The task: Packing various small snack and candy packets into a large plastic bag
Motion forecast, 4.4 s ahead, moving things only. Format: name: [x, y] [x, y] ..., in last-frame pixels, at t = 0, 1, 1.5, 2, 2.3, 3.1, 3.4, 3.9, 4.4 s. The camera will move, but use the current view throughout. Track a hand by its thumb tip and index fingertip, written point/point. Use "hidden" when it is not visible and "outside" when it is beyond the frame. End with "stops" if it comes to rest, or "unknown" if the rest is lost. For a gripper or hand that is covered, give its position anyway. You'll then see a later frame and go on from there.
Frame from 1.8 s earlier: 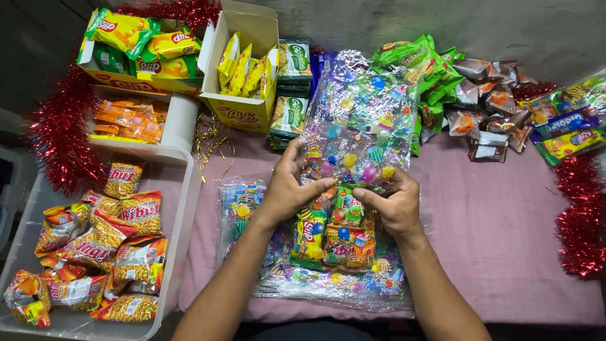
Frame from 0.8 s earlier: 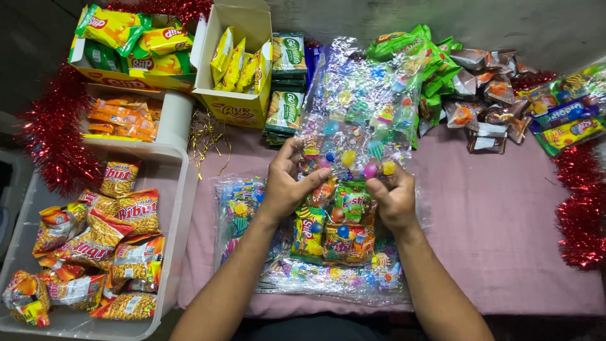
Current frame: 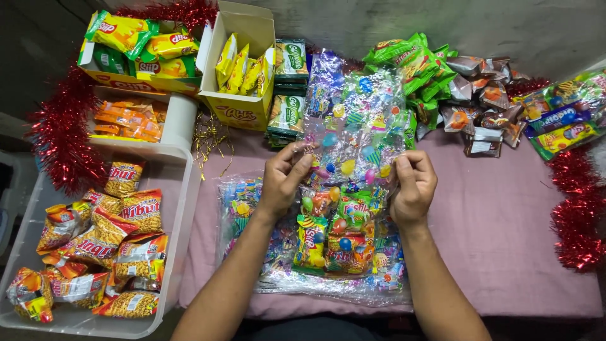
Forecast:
clear balloon-print bag filled with snacks: [347, 177] [350, 184] [353, 182] [359, 186] [357, 187] stops
left hand: [312, 156]/[320, 144] [317, 166]/[325, 162] [317, 166]/[326, 163] [319, 171]/[328, 174] [321, 173]/[330, 173] [318, 167]/[326, 167] [318, 167]/[323, 167] stops
right hand: [403, 156]/[397, 160] [418, 156]/[411, 154] [426, 148]/[412, 142] [435, 67]/[424, 108] [415, 91]/[423, 109] [434, 84]/[437, 87] [420, 110]/[426, 97] [426, 111]/[426, 103] [430, 98]/[427, 94]

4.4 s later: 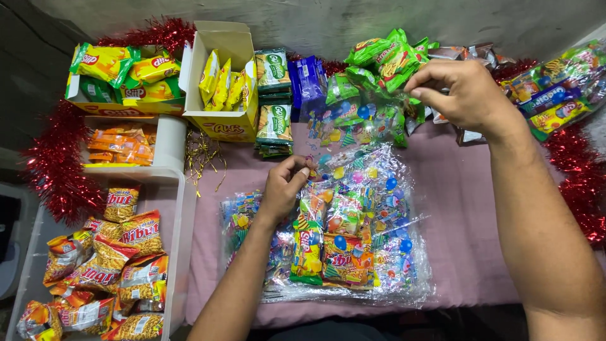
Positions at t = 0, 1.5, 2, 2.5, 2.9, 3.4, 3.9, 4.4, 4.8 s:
clear balloon-print bag filled with snacks: [345, 186] [342, 184] [334, 183] [333, 180] [333, 179] [330, 176] [336, 178] stops
left hand: [307, 170]/[312, 169] [309, 168]/[302, 148] [299, 164]/[293, 154] [305, 168]/[293, 153] [311, 170]/[298, 155] [303, 164]/[296, 159] [316, 184]/[300, 148] stops
right hand: [412, 92]/[408, 89] [416, 86]/[399, 86] [349, 184]/[351, 161] [360, 157]/[353, 160] [377, 146]/[362, 149] [356, 186]/[358, 149] [351, 184]/[357, 162] [347, 188]/[357, 168] [340, 191]/[349, 178]

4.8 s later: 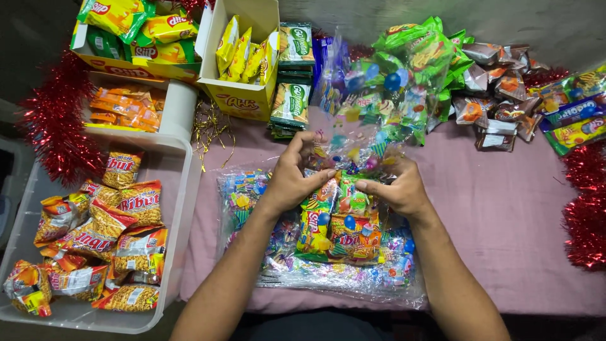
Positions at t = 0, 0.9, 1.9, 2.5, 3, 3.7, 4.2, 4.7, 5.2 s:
left hand: [334, 171]/[322, 136] [317, 148]/[313, 142] [315, 151]/[317, 146] [318, 152]/[316, 149] [317, 150]/[317, 149] [323, 153]/[322, 153] [327, 155]/[325, 154] stops
right hand: [353, 184]/[364, 171] [414, 145]/[393, 146] [403, 155]/[395, 152] [403, 154]/[388, 149] [398, 157]/[399, 153] [387, 156]/[397, 161] [393, 158]/[399, 143] [400, 158]/[389, 155] [383, 167]/[376, 162]

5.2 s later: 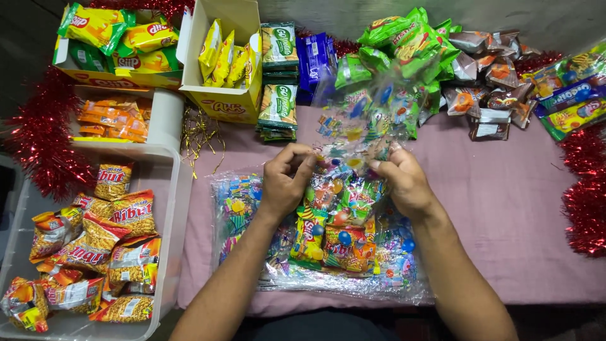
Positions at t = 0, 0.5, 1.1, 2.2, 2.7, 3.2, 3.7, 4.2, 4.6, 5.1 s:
clear balloon-print bag filled with snacks: [348, 172] [345, 173] [346, 174] [340, 175] [338, 174] [342, 174] [341, 178] [336, 179] stops
left hand: [314, 155]/[316, 158] [303, 150]/[310, 155] [308, 153]/[312, 157] [315, 159]/[314, 163] [314, 156]/[313, 161] [320, 162]/[316, 163] [335, 171]/[319, 165] [316, 159]/[320, 159] stops
right hand: [373, 164]/[366, 159] [375, 162]/[365, 157] [369, 162]/[363, 161] [365, 156]/[353, 160] [346, 158]/[347, 169] [346, 157]/[345, 168] [336, 159]/[332, 171] [340, 155]/[338, 168] [328, 160]/[324, 164] [323, 168]/[319, 162]

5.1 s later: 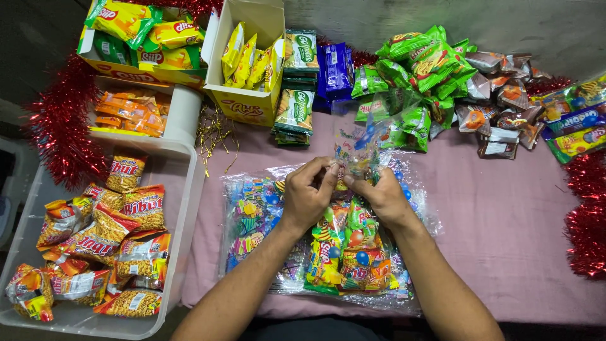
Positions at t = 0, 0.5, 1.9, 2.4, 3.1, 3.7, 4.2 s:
left hand: [335, 166]/[339, 166] [337, 166]/[339, 164] [353, 183]/[339, 166] [336, 178]/[335, 177] [347, 176]/[352, 157] [337, 165]/[333, 137] [323, 159]/[330, 130]
right hand: [339, 175]/[334, 168] [335, 177]/[331, 174] [343, 184]/[339, 191] [341, 185]/[337, 190] [345, 195]/[338, 199] [340, 185]/[331, 195] [338, 186]/[325, 187]

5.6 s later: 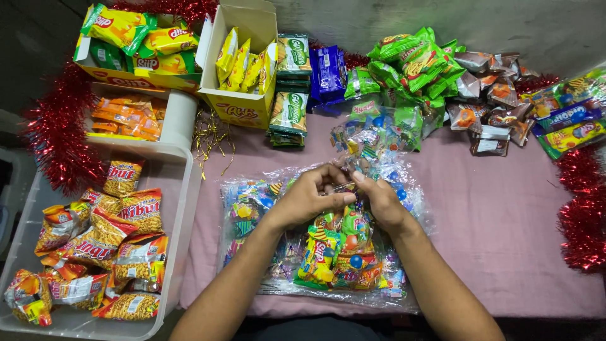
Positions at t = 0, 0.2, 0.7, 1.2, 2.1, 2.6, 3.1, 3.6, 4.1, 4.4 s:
clear balloon-print bag filled with snacks: [352, 196] [352, 195] [350, 192] [349, 194] [344, 185] stops
left hand: [353, 200]/[345, 186] [354, 186]/[359, 179] [348, 179]/[355, 173] [352, 190]/[354, 183] [335, 161]/[335, 159] [338, 172]/[339, 165] [335, 170]/[341, 164] [334, 169]/[334, 160] stops
right hand: [344, 164]/[337, 199] [344, 159]/[325, 192] [347, 155]/[326, 167] [345, 173]/[330, 202] [342, 174]/[351, 174] [347, 171]/[354, 175] [353, 167]/[353, 171] [342, 172]/[350, 171] [339, 172]/[347, 172] [337, 174]/[345, 174]

